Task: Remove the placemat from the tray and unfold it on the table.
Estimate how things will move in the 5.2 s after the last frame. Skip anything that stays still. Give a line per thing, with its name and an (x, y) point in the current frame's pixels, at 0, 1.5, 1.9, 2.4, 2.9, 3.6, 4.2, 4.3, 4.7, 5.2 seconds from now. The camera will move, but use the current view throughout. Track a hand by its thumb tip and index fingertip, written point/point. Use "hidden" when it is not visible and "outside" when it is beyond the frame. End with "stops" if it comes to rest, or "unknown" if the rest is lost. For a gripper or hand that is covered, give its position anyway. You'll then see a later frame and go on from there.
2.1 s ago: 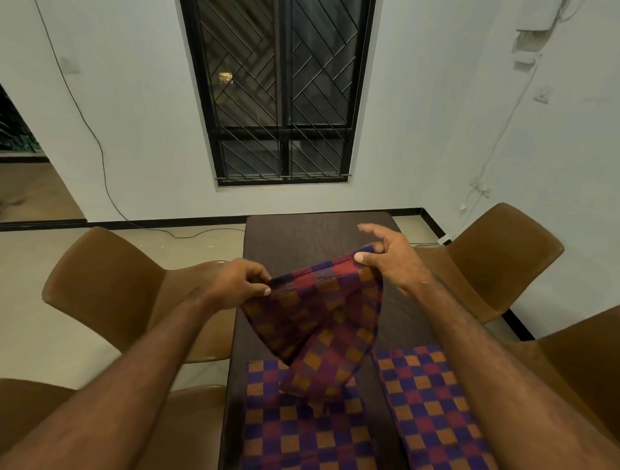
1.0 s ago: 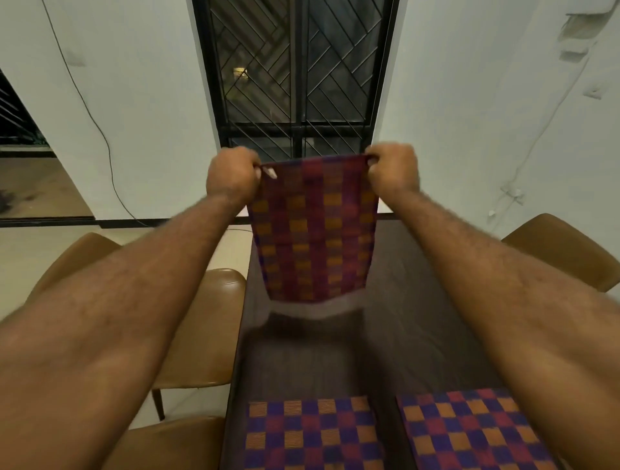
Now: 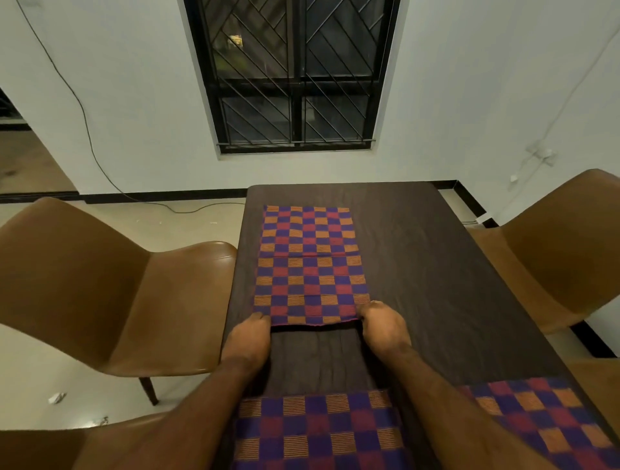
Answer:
left hand: (276, 328)/(275, 323) (275, 353)/(269, 341) (335, 320)/(327, 280) outside unknown
right hand: (365, 319)/(356, 315) (362, 347)/(354, 319) (421, 346)/(420, 312) outside unknown

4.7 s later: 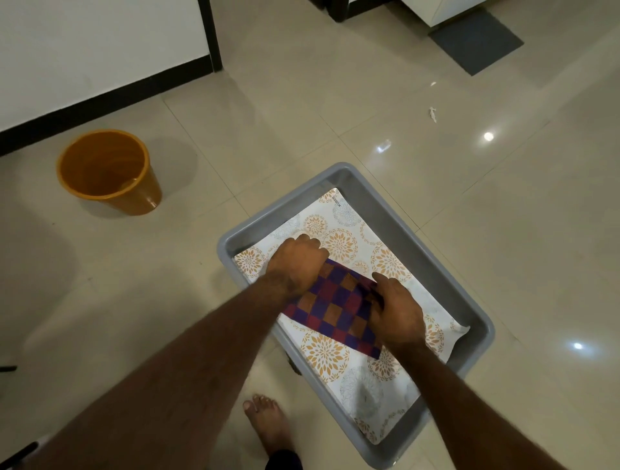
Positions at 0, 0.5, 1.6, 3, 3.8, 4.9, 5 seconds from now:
checkered placemat: (336, 303) (293, 237) hidden hidden hidden hidden hidden
left hand: (311, 262)/(317, 258) (197, 210)/(200, 214) unknown
right hand: (372, 298)/(373, 277) (306, 229)/(305, 189) unknown

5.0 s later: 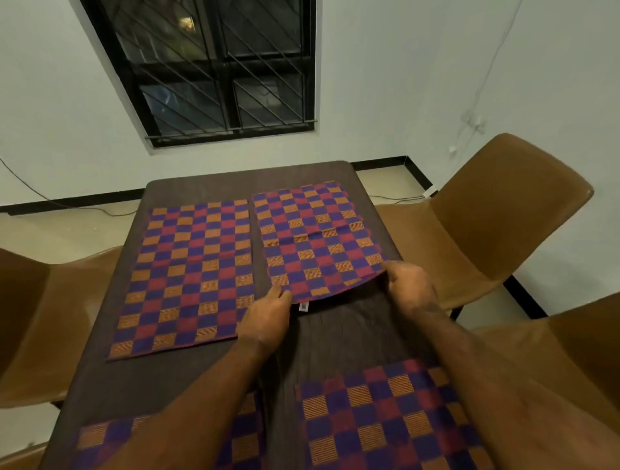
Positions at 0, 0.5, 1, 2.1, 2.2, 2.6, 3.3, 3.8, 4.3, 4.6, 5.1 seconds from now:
checkered placemat: (314, 237) (325, 243) (327, 246) stops
left hand: (288, 306)/(290, 303) (296, 318)/(297, 312) (291, 324)/(292, 318) (293, 325)/(291, 326) (293, 326)/(291, 327) (224, 331)/(208, 309) (169, 345)/(143, 324) (158, 386)/(140, 353) outside outside outside
right hand: (384, 276)/(376, 270) (396, 295)/(389, 293) (400, 306)/(390, 304) (404, 315)/(396, 309) (401, 319)/(395, 310) (289, 341)/(294, 314) (218, 370)/(233, 334) (196, 444)/(222, 391) outside outside outside

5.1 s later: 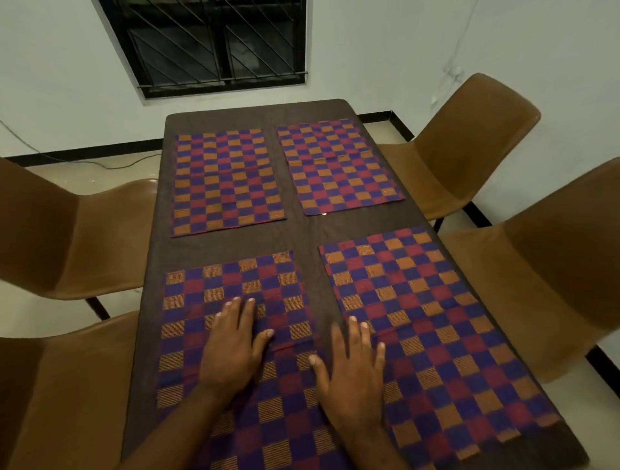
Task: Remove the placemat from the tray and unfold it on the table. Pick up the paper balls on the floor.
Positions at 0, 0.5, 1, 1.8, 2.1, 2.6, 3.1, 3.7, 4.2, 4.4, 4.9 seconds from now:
left hand: (278, 327)/(260, 299) (373, 282)/(348, 247) (377, 286)/(348, 248) (380, 308)/(359, 266) (397, 310)/(378, 251) (487, 432)/(485, 337) outside outside outside outside outside
right hand: (323, 357)/(345, 329) (445, 378)/(475, 361) (470, 391)/(509, 376) (452, 398)/(485, 370) (472, 417)/(519, 377) outside outside outside outside outside outside

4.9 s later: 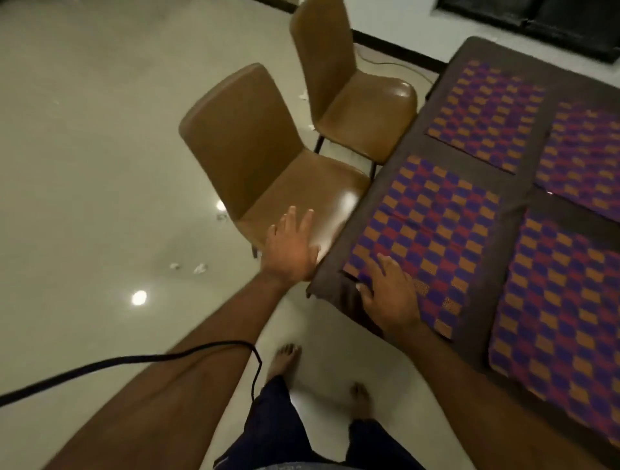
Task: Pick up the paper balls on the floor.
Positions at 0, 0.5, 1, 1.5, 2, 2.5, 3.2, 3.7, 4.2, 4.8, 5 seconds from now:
crumpled paper ball: hidden hidden (202, 406) (202, 406) (202, 406) (202, 406) (202, 406) (202, 406) (204, 415) (202, 365) (206, 342)
left hand: (316, 249)/(304, 212) (262, 313)/(231, 288) (237, 390)/(208, 378) (241, 409)/(217, 401) (225, 419)/(204, 413) (209, 424)/(190, 425) (209, 422)/(192, 422) (204, 422)/(204, 417) (195, 436)/(196, 431) (192, 399)/(195, 390) (187, 374)/(191, 365)
right hand: (360, 287)/(370, 261) (312, 305)/(308, 275) (279, 362)/(268, 337) (267, 381)/(256, 361) (242, 394)/(233, 381) (219, 393)/(212, 391) (225, 397)/(218, 397) (201, 416)/(196, 410) (206, 408)/(194, 408) (201, 368)/(193, 361) (203, 343)/(197, 334)

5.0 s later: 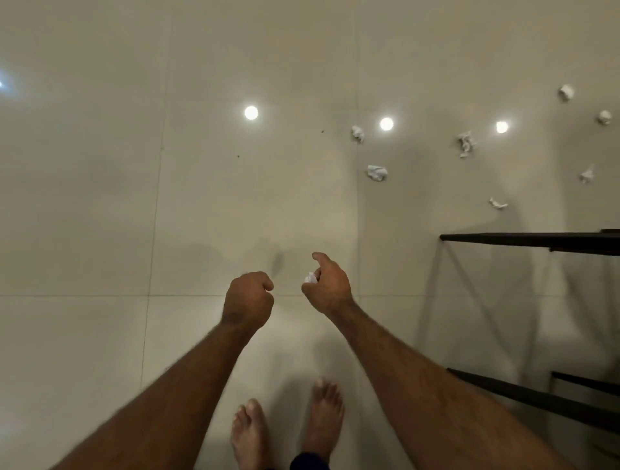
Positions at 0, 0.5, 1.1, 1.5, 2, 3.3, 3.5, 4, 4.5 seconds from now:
crumpled paper ball: (311, 278) (382, 230) hidden hidden hidden hidden hidden hidden (450, 127)
crumpled paper ball: (356, 134) (356, 134) (356, 134) (356, 134) (355, 128) (422, 93) (441, 88) (475, 89) (462, 121)
left hand: (255, 296)/(270, 288) (299, 198)/(307, 197) (327, 157)/(333, 160) (323, 160)/(327, 161) (322, 152)/(325, 154) (436, 91)/(444, 94) (457, 86)/(468, 90) (476, 81)/(486, 84) (472, 109)/(472, 113)
right hand: (311, 280)/(312, 255) (387, 225)/(378, 209) (382, 170)/(378, 156) (374, 172)/(372, 158) (358, 128)/(363, 110) (431, 88)/(450, 70) (458, 80)/(476, 74) (488, 73)/(510, 64) (508, 161)/(516, 161)

